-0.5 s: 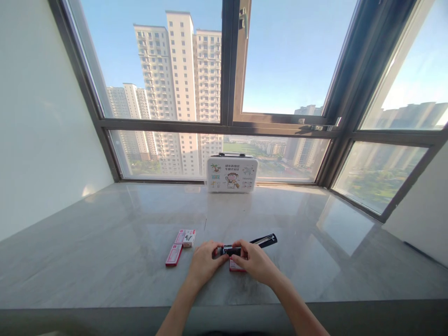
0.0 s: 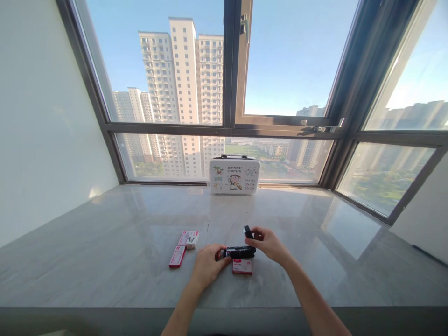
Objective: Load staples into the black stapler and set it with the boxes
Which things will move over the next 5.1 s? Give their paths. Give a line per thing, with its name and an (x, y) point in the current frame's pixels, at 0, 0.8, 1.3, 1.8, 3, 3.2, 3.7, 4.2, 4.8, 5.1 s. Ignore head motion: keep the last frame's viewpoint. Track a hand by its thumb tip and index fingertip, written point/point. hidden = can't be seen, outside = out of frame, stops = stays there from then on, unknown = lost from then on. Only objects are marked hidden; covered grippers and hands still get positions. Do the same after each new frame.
black stapler: (243, 249) (264, 260) (247, 262) (247, 261) (247, 260) (247, 260) (248, 260) (247, 261) (247, 260) (266, 257)
pink staple box: (242, 267) (234, 267) (247, 281) (247, 281) (247, 281) (247, 281) (247, 281) (247, 281) (241, 280) (261, 276)
pink staple box: (177, 257) (177, 257) (177, 257) (208, 276) (240, 276) (240, 276) (240, 276) (240, 276) (238, 276) (259, 272)
pink staple box: (183, 238) (183, 238) (183, 238) (183, 238) (186, 274) (224, 264) (239, 267) (239, 267) (238, 264) (257, 261)
small white box: (192, 239) (192, 239) (192, 239) (192, 239) (192, 239) (192, 239) (192, 239) (193, 239) (235, 246) (252, 244)
left hand: (230, 258)/(228, 252) (230, 278)/(242, 256) (218, 262)/(222, 245) (206, 288)/(211, 270) (190, 281)/(188, 264) (227, 278)/(224, 251) (230, 257)/(226, 256) (201, 241)/(201, 253) (239, 244)/(231, 264) (256, 243)/(249, 265)
right hand: (246, 242)/(248, 240) (262, 250)/(261, 260) (252, 254)/(250, 250) (251, 260)/(249, 256) (250, 259)/(247, 257) (250, 259)/(248, 257) (253, 257)/(250, 255) (250, 266)/(254, 255) (241, 285)/(243, 265) (262, 281)/(260, 266)

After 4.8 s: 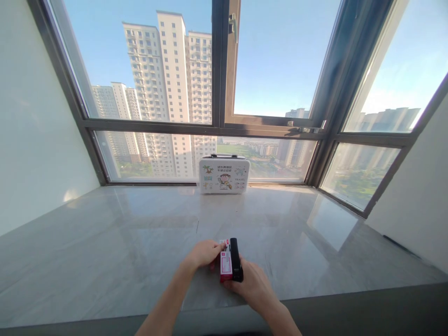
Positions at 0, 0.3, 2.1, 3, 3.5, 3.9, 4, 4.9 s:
black stapler: (236, 259) (254, 255) (290, 247) stops
pink staple box: (226, 279) (247, 274) (284, 261) stops
pink staple box: (226, 275) (247, 270) (284, 258) stops
pink staple box: (226, 263) (245, 258) (284, 251) stops
small white box: (224, 245) (241, 242) (274, 238) stops
left hand: (227, 243)/(220, 264) (245, 241)/(238, 264) (211, 248)/(212, 238) (210, 247)/(211, 237) (211, 246)/(210, 233) (214, 250)/(211, 234) (215, 250)/(210, 234) (221, 261)/(214, 243)
right hand: (229, 284)/(231, 264) (250, 278)/(248, 264) unknown

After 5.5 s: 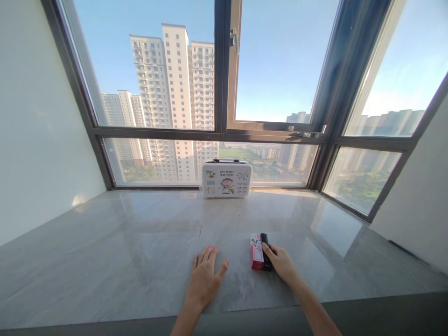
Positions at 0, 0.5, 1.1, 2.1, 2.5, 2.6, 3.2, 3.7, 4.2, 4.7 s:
black stapler: (265, 251) (245, 256) (246, 257) (236, 255) (233, 258) (242, 258) (245, 258) (243, 255) (249, 256) (245, 257)
pink staple box: (258, 267) (212, 261) (212, 260) (232, 276) (231, 276) (231, 276) (236, 276) (226, 277) stops
pink staple box: (258, 263) (212, 256) (203, 244) stops
pink staple box: (258, 254) (212, 251) (189, 250) (183, 269) stops
small white box: (255, 240) (222, 236) stops
left hand: (225, 261)/(220, 248) (215, 256)/(210, 249) (193, 252)/(188, 249) (234, 288)/(236, 264) (226, 288)/(228, 266) (226, 286)/(227, 265) (224, 287)/(224, 273) (224, 286)/(224, 272) (223, 285)/(224, 266) (222, 285)/(222, 270)
right hand: (262, 244)/(260, 253) (246, 248)/(244, 251) (247, 251)/(244, 254) (240, 255)/(234, 248) (237, 240)/(236, 239) (261, 240)/(255, 240) (246, 269)/(247, 278) (231, 259)/(230, 261) (219, 255)/(220, 257) (232, 276)/(229, 276)

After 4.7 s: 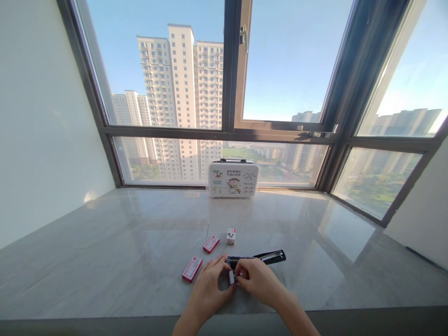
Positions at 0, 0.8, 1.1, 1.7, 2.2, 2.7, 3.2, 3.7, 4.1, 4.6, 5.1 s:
black stapler: (255, 259) (255, 259) (255, 259) (249, 258) (239, 257) (240, 256) (256, 264) (238, 260) (193, 257) (198, 254) (197, 255)
pink staple box: (237, 276) (245, 274) (244, 276) (246, 276) (249, 280) (202, 271) hidden hidden hidden hidden hidden
pink staple box: (211, 245) (211, 245) (211, 245) (211, 245) (211, 245) (211, 245) (221, 239) (220, 246) (179, 245) (184, 242) (183, 241)
small white box: (231, 236) (231, 236) (231, 236) (231, 236) (231, 236) (231, 236) (231, 236) (230, 248) (187, 246) (192, 243) (191, 243)
left hand: (232, 287)/(232, 271) (233, 269)/(231, 278) (235, 270)/(234, 281) (238, 269)/(238, 268) (250, 281)/(251, 274) (205, 272)/(203, 268) (226, 253)/(226, 233) (229, 266)/(231, 248) (185, 262)/(189, 248) (189, 257)/(193, 244) (188, 257)/(192, 244)
right hand: (243, 278)/(239, 278) (276, 268)/(283, 287) (255, 272)/(259, 288) (260, 249)/(260, 247) (237, 261)/(240, 254) (239, 259)/(243, 252) (252, 258)/(257, 265) (238, 256)/(233, 255) (194, 254)/(190, 258) (197, 251)/(193, 257) (198, 251)/(194, 260)

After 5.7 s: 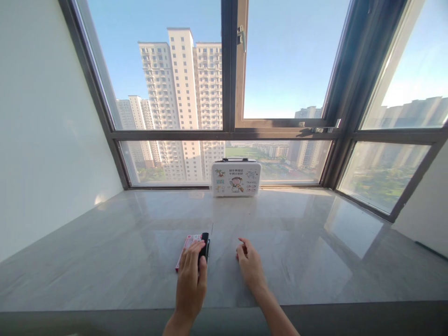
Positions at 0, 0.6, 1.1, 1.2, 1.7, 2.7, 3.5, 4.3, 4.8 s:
left hand: (206, 258)/(209, 243) (248, 257)/(247, 243) stops
right hand: (241, 245)/(237, 239) (253, 258)/(253, 243) (253, 259)/(253, 243) (253, 259)/(253, 244) (253, 259)/(253, 244) (253, 266)/(253, 249) (254, 273)/(253, 254) (254, 273)/(253, 254) (241, 260)/(243, 246)

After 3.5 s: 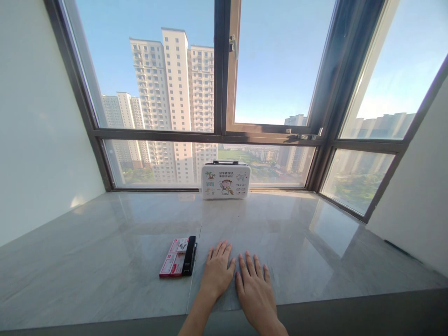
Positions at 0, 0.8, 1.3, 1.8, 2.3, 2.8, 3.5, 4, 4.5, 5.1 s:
black stapler: (189, 256) (189, 256) (189, 256) (209, 250) (230, 248) (240, 252) (240, 252) (240, 252) (240, 252) (236, 252)
pink staple box: (177, 266) (177, 266) (177, 266) (177, 266) (177, 266) (179, 265) (241, 273) (232, 275) (240, 275) (237, 275)
silver strip of staples: hidden hidden hidden hidden hidden hidden hidden hidden (239, 271) (221, 252)
right hand: (240, 276)/(240, 257) (240, 275)/(240, 257) (227, 263)/(230, 249) (216, 256)/(206, 241) (231, 247)/(229, 241) (272, 259)/(264, 257) (251, 263)/(252, 271) (238, 271)/(234, 270) (250, 282)/(249, 270) (226, 252)/(224, 250)

